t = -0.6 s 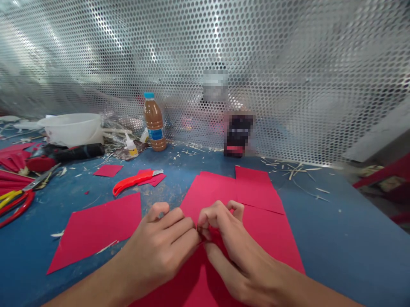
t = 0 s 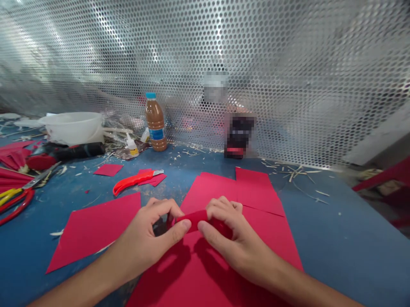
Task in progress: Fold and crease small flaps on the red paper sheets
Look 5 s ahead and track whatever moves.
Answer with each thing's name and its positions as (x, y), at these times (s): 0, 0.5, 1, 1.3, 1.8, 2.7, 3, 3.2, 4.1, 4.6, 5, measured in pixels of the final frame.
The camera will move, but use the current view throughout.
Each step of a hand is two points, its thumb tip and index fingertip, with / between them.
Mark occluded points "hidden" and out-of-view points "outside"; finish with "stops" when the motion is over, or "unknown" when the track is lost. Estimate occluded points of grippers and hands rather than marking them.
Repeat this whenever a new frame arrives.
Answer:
small folded red paper piece: (194, 221) (202, 231) (193, 233) (195, 222) (195, 225) (190, 234) (192, 236) (193, 232) (198, 235) (194, 229) (193, 228)
left hand: (186, 220)/(181, 225) (190, 230)/(197, 215) (181, 213)/(185, 207) (191, 233)/(193, 218) (187, 225)/(191, 228) (181, 237)/(188, 235) (181, 239)/(187, 239) (174, 228)/(177, 227) (193, 236)/(188, 250) (176, 226)/(179, 237) (183, 222)/(181, 225)
right hand: (203, 223)/(210, 231) (190, 237)/(220, 245) (197, 232)/(206, 238) (200, 225)/(205, 233) (203, 224)/(201, 225) (203, 232)/(196, 235) (207, 236)/(197, 241) (213, 225)/(206, 229) (218, 254)/(203, 247) (218, 233)/(210, 236) (203, 225)/(206, 232)

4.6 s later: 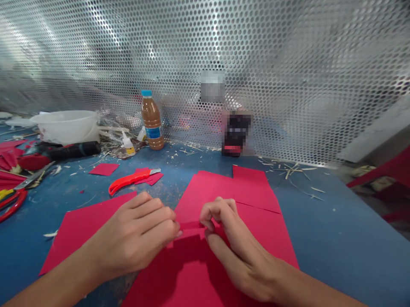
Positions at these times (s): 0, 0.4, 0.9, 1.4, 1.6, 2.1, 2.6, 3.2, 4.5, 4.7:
small folded red paper piece: (191, 227) (191, 226) (187, 232) (195, 232) (195, 225) (193, 232) (196, 235) (199, 235) (193, 218) (194, 219)
left hand: (173, 224)/(176, 235) (180, 220)/(178, 224) (187, 223)/(188, 226) (196, 229)/(189, 238) (192, 224)/(187, 232) (186, 230)/(185, 237) (190, 232)/(189, 242) (195, 230)/(195, 242) (186, 216)/(179, 222) (178, 224)/(187, 219)
right hand: (215, 231)/(207, 234) (201, 223)/(204, 230) (190, 229)/(211, 241) (204, 217)/(204, 226) (201, 220)/(201, 231) (199, 230)/(199, 237) (204, 234)/(201, 239) (204, 230)/(203, 235) (203, 213)/(204, 216) (209, 215)/(200, 203)

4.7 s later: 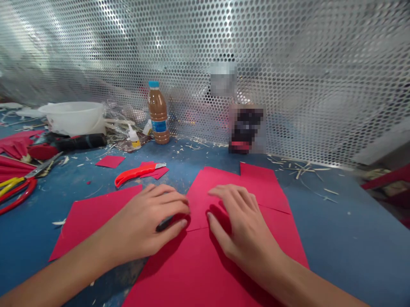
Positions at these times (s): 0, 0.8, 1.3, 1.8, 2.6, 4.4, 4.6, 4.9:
small folded red paper piece: (199, 215) (204, 219) (205, 214) (205, 216) (205, 222) (207, 233) stops
small red paper strip: hidden (188, 221) (181, 224) (183, 224) (193, 236) (148, 172) stops
orange-red utility knife: (138, 172) (138, 172) (138, 172) (138, 172) (138, 172) (127, 160) (124, 156) (126, 153)
left hand: (183, 219)/(192, 214) (194, 273)/(196, 227) (179, 228)/(185, 228) (184, 229)/(183, 228) (199, 246)/(188, 229) (127, 159)/(130, 157) (114, 157)/(119, 153) (119, 157)/(122, 151)
right hand: (215, 212)/(205, 199) (209, 233)/(200, 216) (218, 234)/(199, 206) (212, 230)/(195, 211) (217, 238)/(197, 217) (207, 232)/(197, 235) (206, 232)/(198, 236) (208, 229)/(199, 228)

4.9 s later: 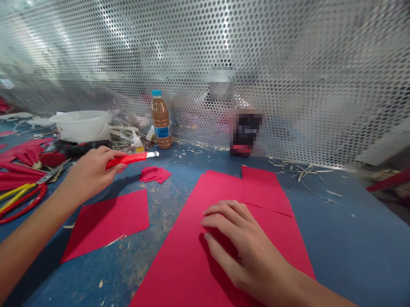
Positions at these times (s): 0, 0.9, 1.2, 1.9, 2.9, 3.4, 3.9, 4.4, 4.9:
small folded red paper piece: (211, 235) (231, 234) (208, 229) (204, 234) (211, 229) (211, 230) (212, 228) (213, 223) (211, 228)
orange-red utility knife: (131, 159) (146, 175) stops
left hand: (124, 162)/(126, 157) (182, 206)/(189, 205) (201, 238)/(206, 214) (199, 206)/(195, 221) (202, 224)/(197, 234) (204, 224)/(196, 234) (202, 223)/(195, 233) (201, 226)/(196, 237) (202, 220)/(193, 230)
right hand: (211, 232)/(202, 231) (248, 249)/(228, 233) (224, 248)/(207, 224) (205, 235)/(202, 218) (206, 224)/(209, 236) (205, 225)/(212, 238) (206, 224)/(212, 235) (208, 218)/(215, 231) (206, 222)/(209, 234)

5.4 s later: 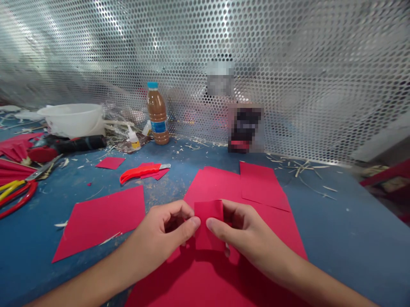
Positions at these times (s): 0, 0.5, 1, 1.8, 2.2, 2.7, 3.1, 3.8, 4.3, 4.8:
small folded red paper piece: (209, 225) (209, 225) (208, 228) (204, 225) (205, 231) (195, 227) (191, 223) (192, 224) (194, 228) (192, 227)
left hand: (199, 217)/(191, 230) (199, 217)/(191, 229) (199, 217)/(187, 230) (196, 213)/(184, 228) (199, 216)/(185, 230) (191, 214)/(179, 226) (181, 214)/(175, 224) (181, 213)/(173, 223) (184, 215)/(195, 215) (169, 215)/(184, 231)
right hand: (203, 219)/(207, 232) (204, 218)/(208, 231) (202, 221)/(208, 234) (210, 207)/(221, 226) (212, 204)/(221, 220) (216, 212)/(212, 216) (214, 229)/(196, 225) (221, 249)/(206, 242) (220, 253)/(205, 246) (222, 258)/(199, 247)

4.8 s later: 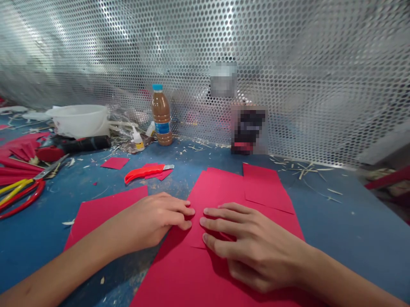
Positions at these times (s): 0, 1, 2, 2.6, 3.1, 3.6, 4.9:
small folded red paper piece: (196, 228) (199, 228) (198, 226) (206, 233) (213, 223) (208, 226) (208, 230)
left hand: (173, 215)/(187, 232) (171, 231)/(191, 248) (171, 232)/(187, 249) (191, 229)/(198, 219) (201, 227)/(195, 226) (198, 216)/(196, 222) (199, 218)/(188, 228)
right hand: (226, 258)/(203, 247) (221, 253)/(212, 249) (218, 246)/(204, 237) (218, 232)/(208, 214) (230, 207)/(234, 207) (217, 216)/(217, 221) (215, 219)/(218, 226)

